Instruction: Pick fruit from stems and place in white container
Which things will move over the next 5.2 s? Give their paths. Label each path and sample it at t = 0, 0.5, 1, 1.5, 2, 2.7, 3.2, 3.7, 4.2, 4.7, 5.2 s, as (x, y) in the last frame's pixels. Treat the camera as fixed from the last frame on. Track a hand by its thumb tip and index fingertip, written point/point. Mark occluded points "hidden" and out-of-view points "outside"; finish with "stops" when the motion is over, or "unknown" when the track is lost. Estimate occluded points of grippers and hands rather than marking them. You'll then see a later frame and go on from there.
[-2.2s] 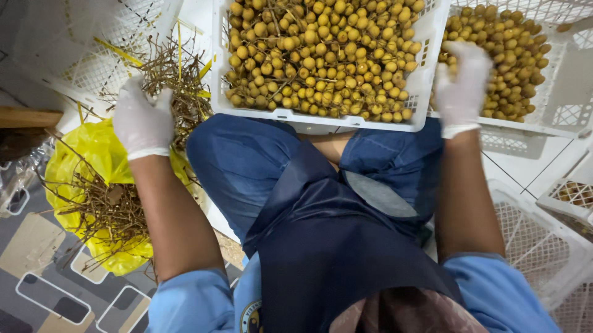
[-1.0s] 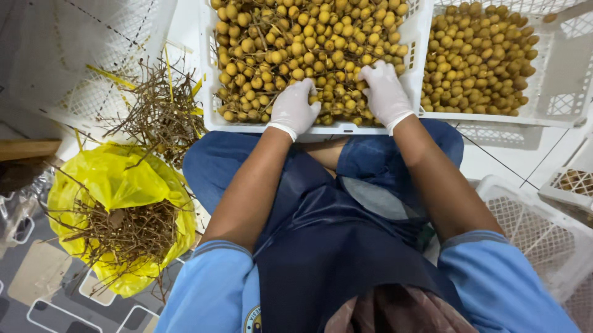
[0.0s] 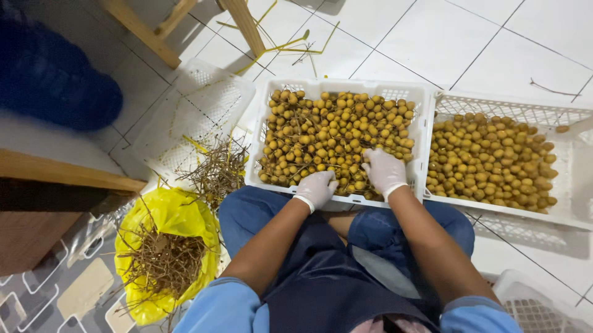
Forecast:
handful of yellow longans: hidden (387, 166) (464, 165) hidden hidden hidden hidden hidden hidden hidden hidden
left hand: (337, 182)/(332, 184) (339, 182)/(336, 182) (340, 175)/(329, 177) (462, 159)/(454, 151) (333, 158)/(344, 155) (299, 161)/(306, 155) (337, 189)/(337, 177) (336, 189)/(332, 178) (307, 146)/(309, 140) (302, 144)/(303, 137) (298, 136)/(298, 128)
right hand: (364, 163)/(366, 157) (381, 152)/(383, 153) (475, 163)/(471, 146) (511, 189)/(512, 176) (450, 147)/(446, 142) (444, 141)/(449, 141) (335, 183)/(336, 180) (351, 180)/(345, 172) (437, 157)/(432, 148) (330, 141)/(318, 129) (331, 145)/(326, 138)

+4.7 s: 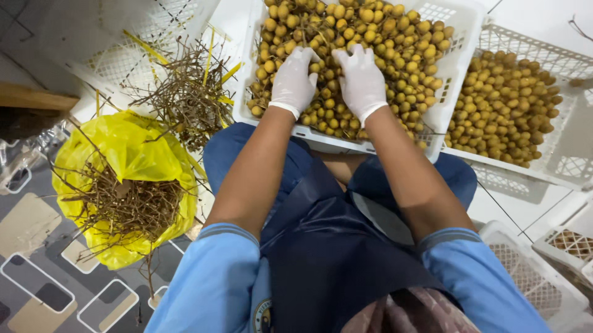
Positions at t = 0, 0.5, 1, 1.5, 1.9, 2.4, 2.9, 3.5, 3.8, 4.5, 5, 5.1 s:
handful of yellow longans: hidden hidden (393, 88) (383, 116) (360, 121) (354, 120) (359, 122) hidden hidden hidden hidden hidden
small longan sprig: (314, 68) (312, 55) (329, 68) (334, 86) (348, 99) (343, 93) (330, 81) (339, 82) (338, 83) (350, 93) (359, 103) (358, 107)
left hand: (312, 72)/(315, 63) (312, 62)/(313, 50) (329, 71)/(332, 63) (333, 102)/(346, 82) (354, 117)/(359, 91) (354, 97)/(347, 95) (348, 87)/(342, 86) (338, 89)/(355, 70) (342, 96)/(347, 68) (342, 102)/(339, 101) (347, 114)/(347, 108) (350, 116)/(348, 111)
right hand: (350, 73)/(337, 54) (349, 78)/(345, 68) (397, 92)/(397, 69) (393, 99)/(373, 100) (365, 95)/(351, 110) (352, 105)/(347, 112) (361, 100)/(349, 116) (478, 88)/(483, 74) (352, 93)/(354, 82) (363, 96)/(368, 91) (375, 92)/(357, 90) (370, 97)/(358, 97)

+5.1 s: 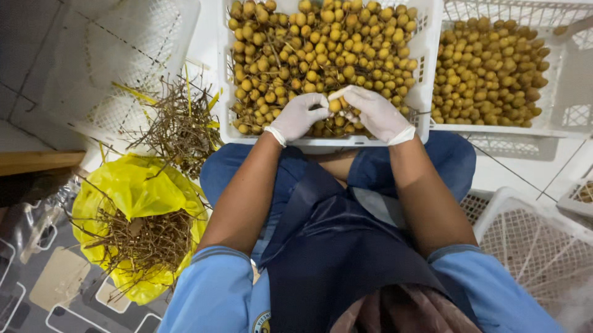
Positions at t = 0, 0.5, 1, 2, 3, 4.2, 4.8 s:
long brown longan stem: hidden hidden hidden hidden hidden (269, 33) (289, 45)
left hand: (331, 114)/(330, 110) (326, 109)/(320, 111) (322, 111)/(319, 110) (295, 98)/(296, 94) (331, 115)/(331, 121) (280, 55)/(277, 42) (279, 26)/(289, 31)
right hand: (343, 92)/(332, 95) (350, 99)/(349, 97) (342, 111)/(342, 113) (386, 74)/(389, 79) (338, 107)/(334, 103) (436, 88)/(435, 79) (439, 85)/(439, 75)

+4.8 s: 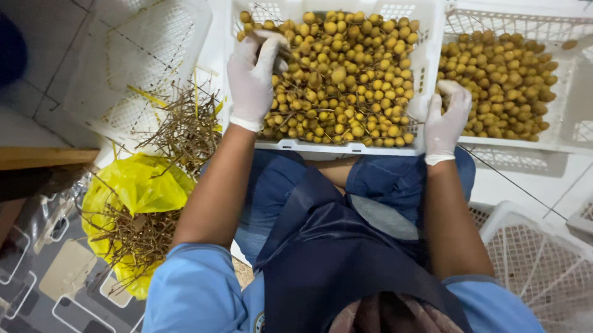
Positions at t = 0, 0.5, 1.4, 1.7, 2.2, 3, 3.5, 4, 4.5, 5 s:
long brown longan stem: (283, 56) (296, 87) (298, 90) (300, 89) (302, 110) (309, 111) (312, 112) (261, 93) hidden hidden
handful of yellow longans: hidden hidden (327, 116) (329, 116) (316, 121) (350, 101) (330, 115) (393, 98) hidden hidden
left hand: (273, 38)/(283, 42) (277, 72)/(288, 79) (275, 71)/(288, 76) (282, 73)/(291, 76) (294, 80)/(302, 98) (304, 82)/(313, 100) (308, 84)/(316, 94) (256, 70)/(271, 86) (172, 98)/(166, 97) (289, 85)/(288, 84)
right hand: (436, 96)/(436, 87) (339, 94)/(341, 94) (327, 107)/(319, 106) (338, 102)/(327, 102) (318, 104)/(307, 95) (353, 91)/(346, 83) (321, 111)/(325, 107) (401, 78)/(397, 79) (431, 75)/(434, 64) (304, 92)/(299, 90)

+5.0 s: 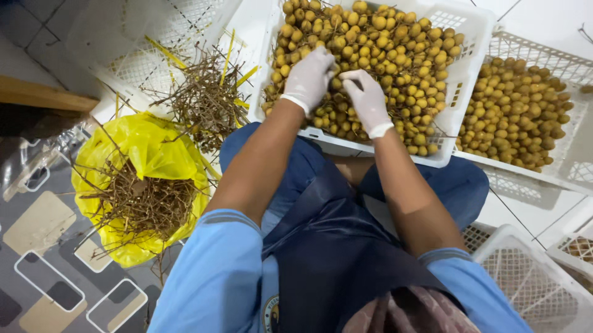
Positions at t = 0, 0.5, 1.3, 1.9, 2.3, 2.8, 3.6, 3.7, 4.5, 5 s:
short brown longan twig: (334, 74) (349, 90) (345, 103) (333, 101) (341, 113) (334, 107) (233, 67) (207, 72) hidden hidden
handful of yellow longans: hidden (365, 107) (377, 114) (376, 119) (357, 128) (350, 124) (480, 116) (518, 102) hidden hidden
left hand: (331, 72)/(330, 70) (361, 94)/(359, 90) (360, 102)/(362, 100) (349, 99)/(350, 97) (357, 106)/(359, 103) (360, 105)/(361, 102) (256, 67)/(259, 63) (219, 79)/(214, 67) (344, 22)/(330, 16) (352, 34)/(344, 34)
right hand: (347, 81)/(341, 78) (371, 96)/(367, 87) (384, 102)/(381, 95) (373, 119)/(372, 107) (347, 125)/(346, 127) (345, 122)/(347, 113) (480, 96)/(479, 91) (505, 102)/(512, 92) (453, 103)/(481, 79) (451, 107)/(479, 86)

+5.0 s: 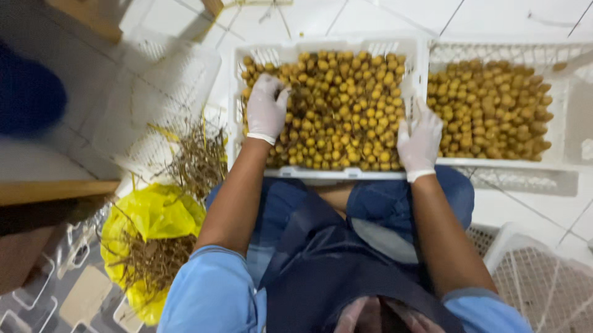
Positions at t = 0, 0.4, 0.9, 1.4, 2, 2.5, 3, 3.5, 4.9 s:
longan sprig with several fruits: (289, 93) (299, 134) (306, 136) (312, 146) (301, 139) (301, 135) (302, 133) (312, 139) (202, 140)
left hand: (289, 91)/(282, 93) (292, 130)/(288, 135) (305, 133)/(299, 139) (312, 139)/(313, 135) (301, 129)/(303, 127) (295, 127)/(296, 126) (300, 130)/(302, 130) (311, 146)/(315, 154) (199, 146)/(206, 144)
right hand: (403, 125)/(419, 102) (365, 131)/(361, 126) (306, 135)/(308, 124) (310, 141)/(319, 142) (311, 142)/(307, 140) (307, 154)/(307, 143) (316, 141)/(318, 137) (426, 117)/(442, 102) (440, 119)/(447, 113)

